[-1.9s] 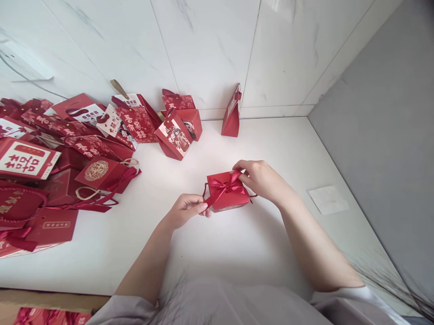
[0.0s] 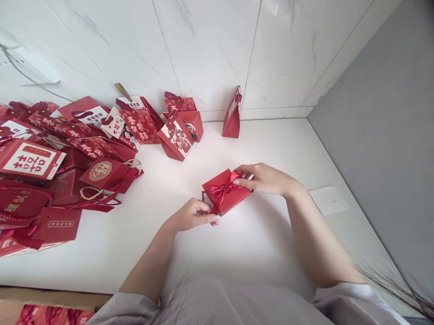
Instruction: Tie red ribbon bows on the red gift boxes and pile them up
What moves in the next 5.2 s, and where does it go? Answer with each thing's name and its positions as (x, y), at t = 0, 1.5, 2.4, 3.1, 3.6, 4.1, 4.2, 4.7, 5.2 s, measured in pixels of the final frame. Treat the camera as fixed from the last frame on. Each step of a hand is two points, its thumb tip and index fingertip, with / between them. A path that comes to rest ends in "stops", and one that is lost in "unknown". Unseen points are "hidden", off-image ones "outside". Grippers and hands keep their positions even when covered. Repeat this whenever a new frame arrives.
red gift box with ribbon bow and gold emblem: (226, 192) (219, 202) (231, 196) (230, 198) (221, 197) (221, 189) (219, 183) stops
left hand: (217, 218)/(217, 224) (203, 205)/(197, 219) (200, 187)/(206, 191) (203, 192)/(201, 200) (195, 190)/(197, 195) (197, 190)/(193, 201) (196, 189)/(193, 199) (197, 188)/(195, 197) (196, 186)/(194, 195)
right hand: (237, 180)/(234, 179) (223, 179)/(220, 179) (241, 174)/(242, 180) (236, 189)/(241, 197) (230, 187)/(236, 196) (232, 182)/(237, 191) (231, 182)/(235, 189) (232, 179)/(242, 187) (235, 180)/(244, 186)

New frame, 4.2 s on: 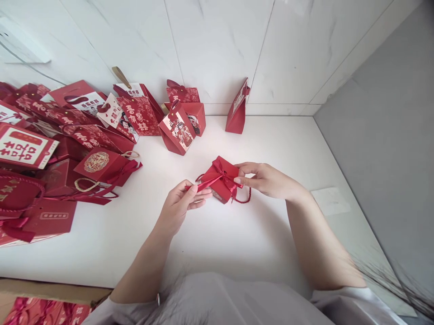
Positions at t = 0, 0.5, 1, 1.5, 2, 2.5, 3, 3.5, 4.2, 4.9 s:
red gift box with ribbon bow and gold emblem: (222, 180) (223, 180) (223, 180) (222, 183) (222, 186) stops
left hand: (198, 185)/(195, 196) (199, 184)/(197, 193) (198, 182)/(196, 191) (200, 180)/(208, 191) (198, 180)/(205, 201) (203, 185)/(199, 198) (203, 186)/(198, 198) (199, 182)/(199, 205) (202, 183)/(203, 202) (205, 183)/(202, 197)
right hand: (236, 179)/(239, 187) (237, 176)/(247, 185) (239, 177)/(249, 184) (233, 175)/(241, 184) (233, 186)/(236, 192) (235, 184)/(234, 188) (243, 183)/(237, 188) (240, 189)/(235, 191) (241, 186)/(235, 189) (239, 174)/(232, 182)

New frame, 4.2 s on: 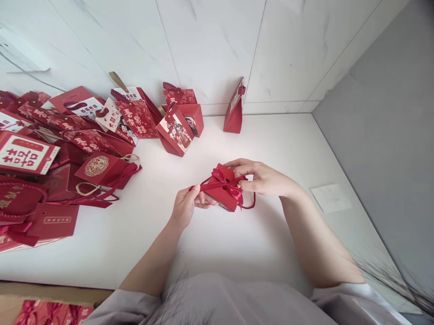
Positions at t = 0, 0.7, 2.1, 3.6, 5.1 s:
red gift box with ribbon bow and gold emblem: (223, 188) (223, 188) (228, 189) (215, 198) (215, 199)
left hand: (199, 184)/(201, 203) (202, 184)/(200, 198) (205, 193)/(208, 204) (208, 207)/(200, 187) (198, 186)/(198, 202)
right hand: (238, 186)/(233, 189) (236, 175)/(230, 182) (243, 168)/(238, 179) (231, 198)/(237, 193) (231, 200)/(249, 198)

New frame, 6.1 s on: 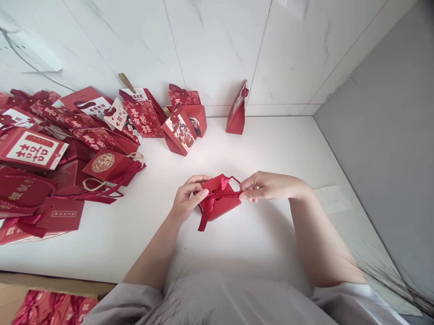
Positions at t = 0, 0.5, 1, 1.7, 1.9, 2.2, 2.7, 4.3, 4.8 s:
red gift box with ribbon bow and gold emblem: (220, 197) (220, 197) (221, 198) (218, 200) (218, 200) (217, 201) (220, 202) (219, 160) (225, 167)
left hand: (206, 190)/(203, 202) (198, 181)/(199, 201) (205, 186)/(211, 198) (205, 186)/(202, 203) (205, 185)/(204, 201) (205, 184)/(208, 198) (205, 189)/(204, 195) (222, 173)/(205, 141) (220, 177)/(211, 148)
right hand: (245, 198)/(254, 202) (243, 196)/(254, 202) (235, 182)/(232, 182) (222, 197)/(219, 199) (221, 197)/(219, 199) (218, 200)/(218, 203) (236, 182)/(231, 181) (236, 164)/(232, 147) (249, 164)/(236, 153)

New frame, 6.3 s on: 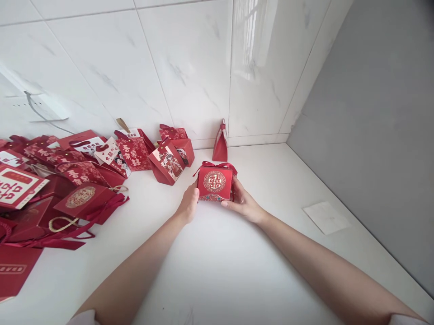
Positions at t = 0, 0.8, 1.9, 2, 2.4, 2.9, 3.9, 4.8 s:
left hand: (199, 187)/(211, 179) (197, 183)/(208, 181) (201, 186)/(206, 192) (201, 186)/(205, 193) (202, 188)/(206, 190) (204, 190)/(207, 179) (199, 185)/(207, 176) (204, 189)/(199, 173)
right hand: (225, 202)/(226, 170) (226, 199)/(228, 172) (228, 195)/(230, 175) (228, 195)/(230, 175) (228, 195)/(229, 175) (223, 202)/(234, 172) (228, 196)/(227, 176) (231, 186)/(229, 180)

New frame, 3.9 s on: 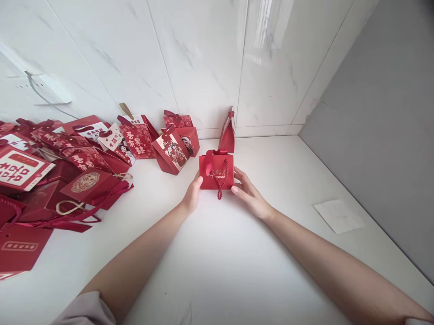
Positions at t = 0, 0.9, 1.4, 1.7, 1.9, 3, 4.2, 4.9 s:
red gift box with ribbon bow and gold emblem: (217, 172) (226, 170) (214, 170) (207, 162) stops
left hand: (203, 175)/(211, 166) (208, 179)/(203, 163) (207, 174)/(210, 168) (189, 166)/(211, 173) (193, 167)/(211, 181) (191, 163)/(216, 174) stops
right hand: (233, 188)/(232, 167) (237, 178)/(235, 171) (236, 180)/(230, 169) (230, 188)/(227, 170) (232, 186)/(226, 178) (225, 196)/(221, 196) stops

